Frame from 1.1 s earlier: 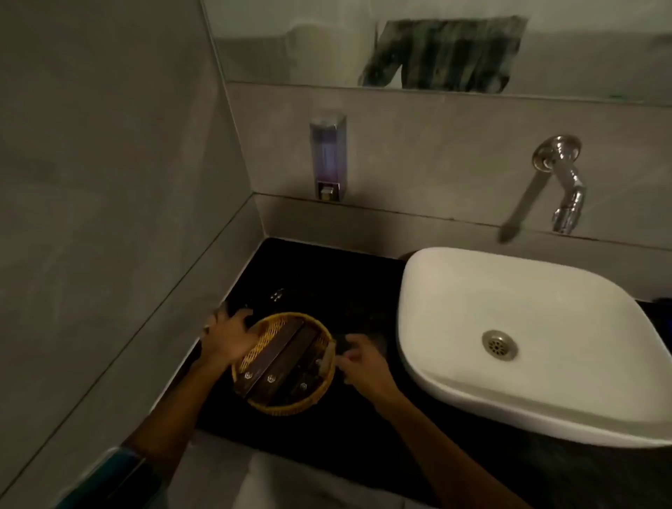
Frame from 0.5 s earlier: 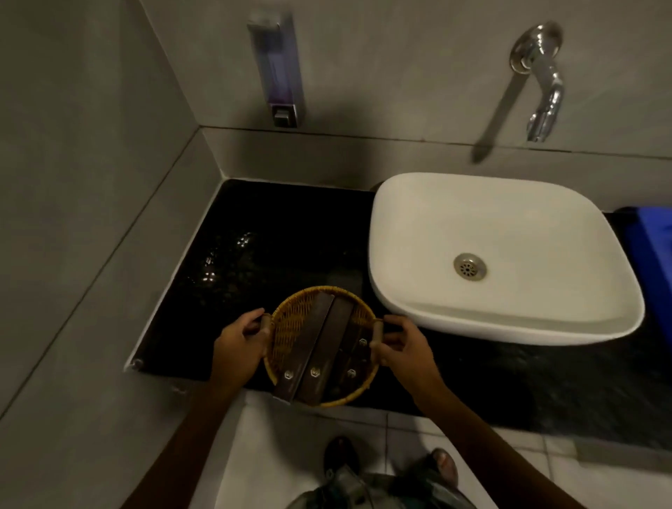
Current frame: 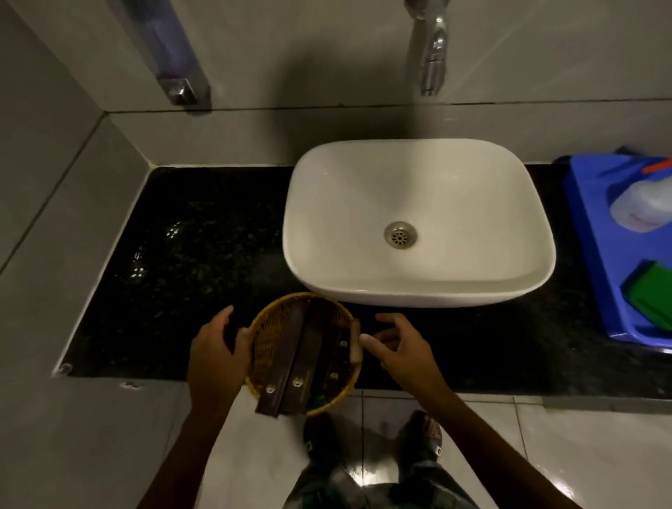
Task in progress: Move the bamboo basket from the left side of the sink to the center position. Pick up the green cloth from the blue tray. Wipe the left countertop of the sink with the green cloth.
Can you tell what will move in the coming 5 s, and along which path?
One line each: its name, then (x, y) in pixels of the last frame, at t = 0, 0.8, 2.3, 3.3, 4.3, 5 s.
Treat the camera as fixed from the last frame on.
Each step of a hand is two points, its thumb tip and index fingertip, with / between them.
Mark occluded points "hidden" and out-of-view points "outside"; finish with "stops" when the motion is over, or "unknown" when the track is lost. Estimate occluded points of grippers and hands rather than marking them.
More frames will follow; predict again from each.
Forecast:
folded green cloth: (651, 294) outside (92, 322) (173, 243) (196, 241) (269, 201)
left hand: (251, 325)/(239, 306) (653, 325)/outside (133, 317)/(113, 300) (209, 253)/(205, 235) (226, 244)/(225, 225) (162, 252)/(160, 234)
right hand: (373, 336)/(381, 321) outside (204, 249)/(217, 237) (247, 234)/(260, 219) (257, 220)/(266, 208) (255, 216)/(273, 198)

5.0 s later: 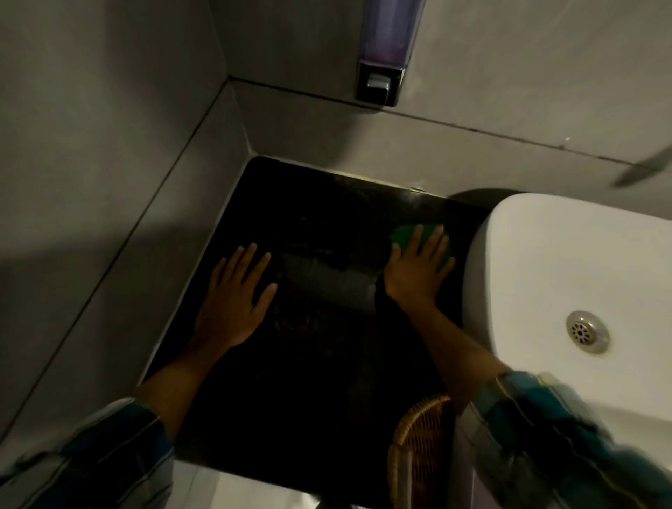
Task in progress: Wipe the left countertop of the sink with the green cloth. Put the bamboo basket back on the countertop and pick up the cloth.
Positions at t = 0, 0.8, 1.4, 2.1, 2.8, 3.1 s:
round bamboo basket with brown boxes: (436, 462) (436, 462) (436, 462) (475, 498) (310, 360) (313, 361)
folded green cloth: (420, 246) (377, 320) (358, 219) (360, 227) stops
left hand: (272, 286)/(265, 255) (267, 280)/(265, 254) (264, 277)/(261, 255) (427, 463)/(409, 430) (266, 349)/(244, 309) (261, 341)/(237, 299)
right hand: (390, 257)/(413, 236) (337, 338)/(352, 301) (333, 240)/(337, 204) outside/(566, 497) (373, 368)/(382, 363) (370, 257)/(382, 257)

